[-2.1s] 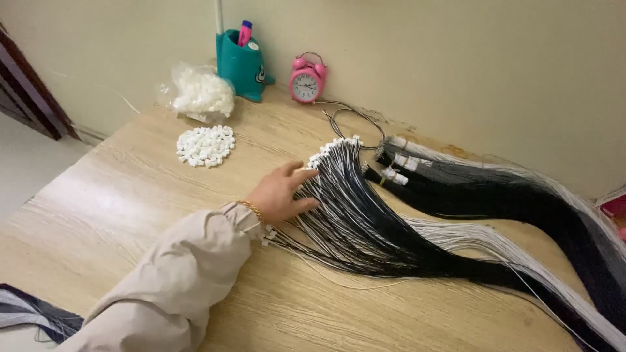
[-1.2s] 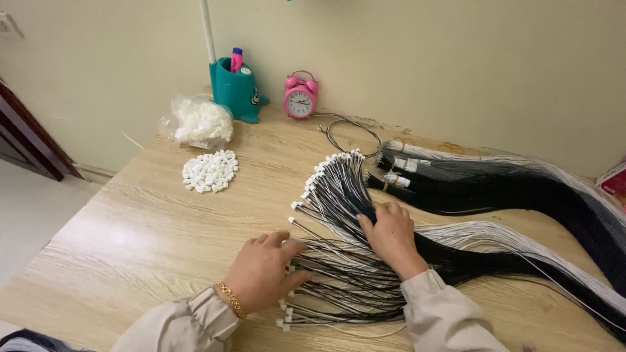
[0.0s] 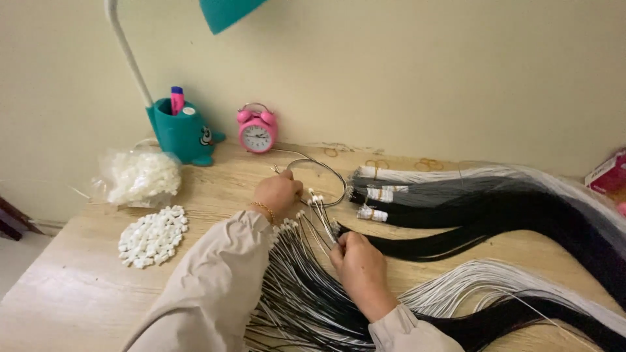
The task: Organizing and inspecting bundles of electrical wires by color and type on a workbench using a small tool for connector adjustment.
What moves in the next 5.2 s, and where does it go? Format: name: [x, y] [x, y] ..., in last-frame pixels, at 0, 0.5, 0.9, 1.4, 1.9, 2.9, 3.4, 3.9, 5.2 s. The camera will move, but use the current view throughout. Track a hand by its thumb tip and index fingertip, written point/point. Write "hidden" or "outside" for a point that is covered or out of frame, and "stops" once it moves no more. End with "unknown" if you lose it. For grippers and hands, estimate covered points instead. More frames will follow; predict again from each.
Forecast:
black and white wire bundle with white connectors: [421, 318] [433, 319] [425, 310] [422, 306] [422, 309] [414, 309] [415, 308] [422, 311] [401, 341]
coiled loop of wire: [315, 182] [319, 164] stops
left hand: [304, 202]/[299, 197] [303, 187]/[311, 173] [304, 218]/[306, 216] [256, 263]/[265, 236] outside/[248, 320] outside outside outside outside
right hand: [336, 249]/[340, 250] [322, 246]/[328, 238] [314, 269]/[314, 260] [313, 309]/[318, 290] outside/[318, 296] [303, 324]/[309, 290] [305, 308]/[320, 303] [304, 312]/[309, 294] outside/[293, 331]

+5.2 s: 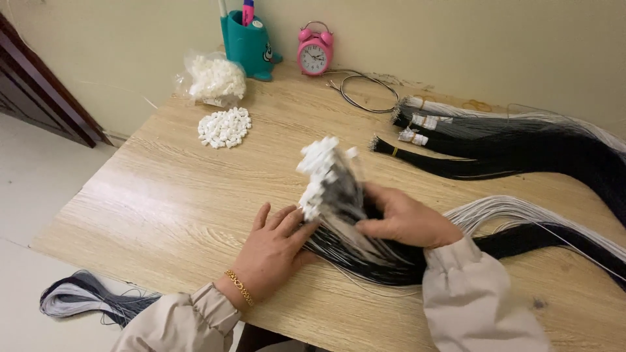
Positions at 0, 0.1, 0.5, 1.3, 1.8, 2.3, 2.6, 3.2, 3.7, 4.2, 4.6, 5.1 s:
black and white wire bundle with white connectors: [416, 256] [431, 250] [441, 249] [438, 258] [431, 258] [440, 260] stops
gray wire bundle: [518, 132] [518, 132] [518, 132] [518, 132] [518, 132] [518, 132] [518, 132] [518, 132] [537, 96] [564, 91] [595, 78] outside
white paper label: [424, 121] [424, 121] [424, 121] [424, 121] [424, 121] [424, 121] [424, 121] [424, 121] [423, 121] [424, 121] [540, 49] [554, 86]
left hand: [317, 255]/[318, 224] [311, 249]/[313, 224] [303, 251]/[280, 210] [303, 181]/[322, 165] [275, 157]/[301, 147] [311, 130]/[318, 123] [315, 143]/[321, 138] [314, 150]/[320, 145] [308, 154]/[313, 151] [306, 155]/[311, 149] [305, 155]/[311, 149] [297, 137]/[303, 125]
right hand: [353, 227]/[338, 192] [342, 235]/[326, 205] [337, 241]/[325, 202] [319, 278]/[339, 204] [312, 284]/[336, 207] [536, 163]/[543, 143] [513, 91]/[509, 83] [441, 104]/[441, 100] [443, 125]/[436, 121] [434, 129]/[430, 118] [531, 68]/[539, 54] outside

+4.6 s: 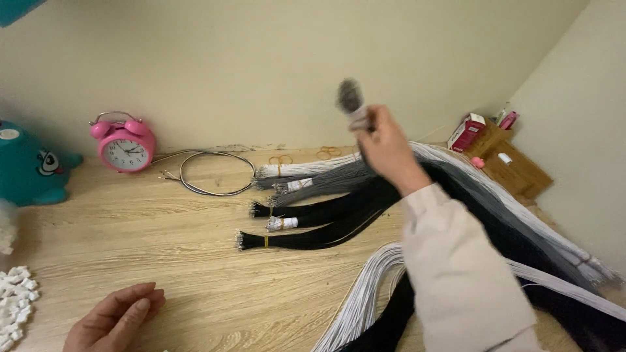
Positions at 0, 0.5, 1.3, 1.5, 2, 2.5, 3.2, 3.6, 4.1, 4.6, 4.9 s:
black and white wire bundle with white connectors: [377, 323] [377, 323] [377, 323] [377, 323] [377, 323] [377, 323] [377, 323] [327, 305] [346, 276] [365, 285] [365, 285]
gray wire bundle: [416, 161] [524, 125] hidden hidden outside [385, 85] [443, 269] [441, 246] [454, 220] [530, 277] outside
white paper label: [360, 117] [388, 170] outside outside hidden hidden hidden hidden hidden outside outside
left hand: [144, 304]/[152, 288] [120, 288]/[126, 264] [532, 240]/[526, 251] [577, 245]/[572, 243] [474, 226]/[474, 209] unknown
right hand: [359, 130]/[361, 116] [608, 9]/[606, 32] [474, 351]/[461, 331] [547, 254]/[617, 220] [609, 238]/[615, 239] outside [501, 291]/[511, 262] [503, 276]/[525, 275] [482, 252]/[497, 252] [488, 257]/[486, 230] outside

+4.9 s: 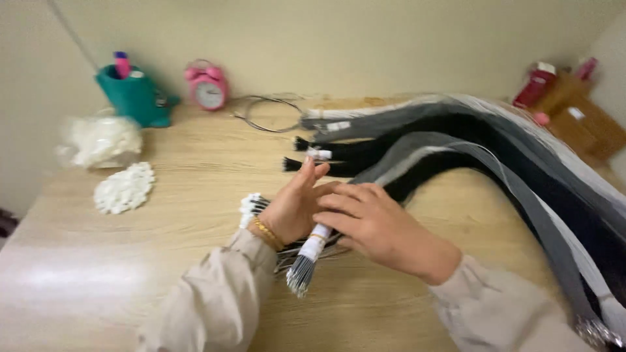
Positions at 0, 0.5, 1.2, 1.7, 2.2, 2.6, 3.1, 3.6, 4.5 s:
gray wire bundle: [425, 142] [406, 142] [379, 143] [393, 142] [412, 145] [415, 145] [417, 145] [417, 145] [405, 146]
white paper label: [315, 242] [281, 185] [275, 181] [277, 174] [280, 159] [282, 159] [285, 153] [286, 152] [288, 159]
yellow rubber band: [318, 237] [286, 184] [279, 181] [280, 175] [284, 160] [285, 160] [279, 153] [283, 153] hidden
left hand: [311, 157]/[327, 167] [241, 183]/[254, 171] [238, 180]/[242, 171] [267, 185]/[263, 180] [284, 171]/[280, 170] [281, 168]/[280, 169] [271, 159]/[274, 164] [279, 161]/[278, 165] [233, 170]/[244, 140]
right hand: [333, 242]/[318, 215] [280, 190]/[275, 176] [280, 191]/[274, 172] [283, 184]/[284, 165] [287, 172]/[291, 152] [287, 174]/[292, 154] [295, 170]/[296, 147] [296, 169]/[298, 146] [300, 164]/[291, 149]

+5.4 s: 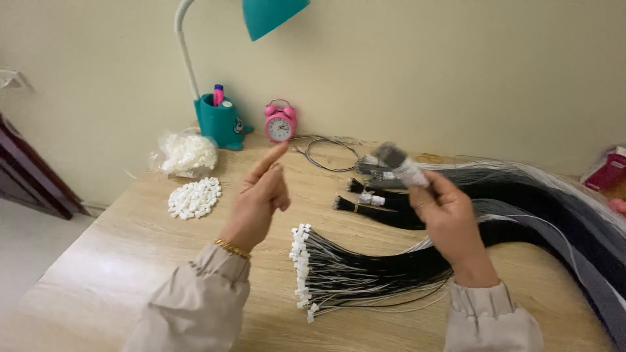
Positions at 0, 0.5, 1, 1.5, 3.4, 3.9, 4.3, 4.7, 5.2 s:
gray wire bundle: [494, 208] [553, 216] [541, 191] [504, 192] [465, 209] [463, 207] [494, 211] [494, 211] [486, 213]
white paper label: [410, 173] [495, 138] [467, 143] [410, 152] hidden hidden hidden hidden hidden
left hand: [283, 169]/[290, 144] [316, 179]/[316, 179] [384, 115]/[385, 120] [426, 160]/[433, 143] unknown
right hand: [410, 190]/[406, 178] [492, 151]/[482, 142] [475, 158]/[461, 155] [415, 172]/[408, 173] [402, 252]/[394, 241] [377, 292]/[364, 278] [397, 344]/[381, 342] outside/[383, 346] [457, 311]/[462, 310]

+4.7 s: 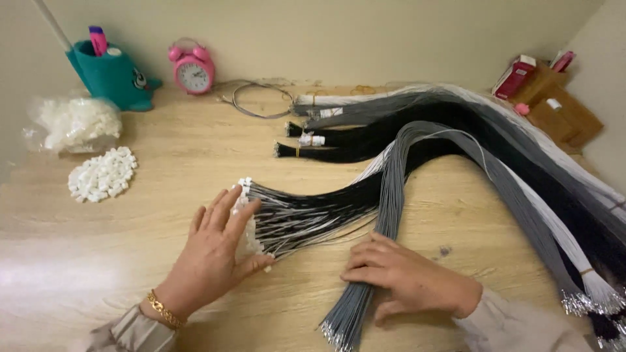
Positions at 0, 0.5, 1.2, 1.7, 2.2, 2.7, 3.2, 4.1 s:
small bunch of gray wires: hidden hidden hidden hidden [358, 232] [330, 263] [310, 251] [291, 162]
left hand: [271, 260]/[258, 202] [357, 297]/[326, 292] [378, 248]/[371, 244] [369, 234]/[358, 235] [346, 268]/[342, 258] [318, 279]/[318, 284] [287, 267]/[292, 269] [221, 131]/[237, 115]
right hand: [373, 324]/[342, 277] [403, 229]/[407, 227] [396, 239]/[382, 222] [407, 218]/[402, 205] [381, 246]/[371, 245] [336, 262]/[321, 245] [334, 248]/[330, 249] [298, 162]/[294, 168]

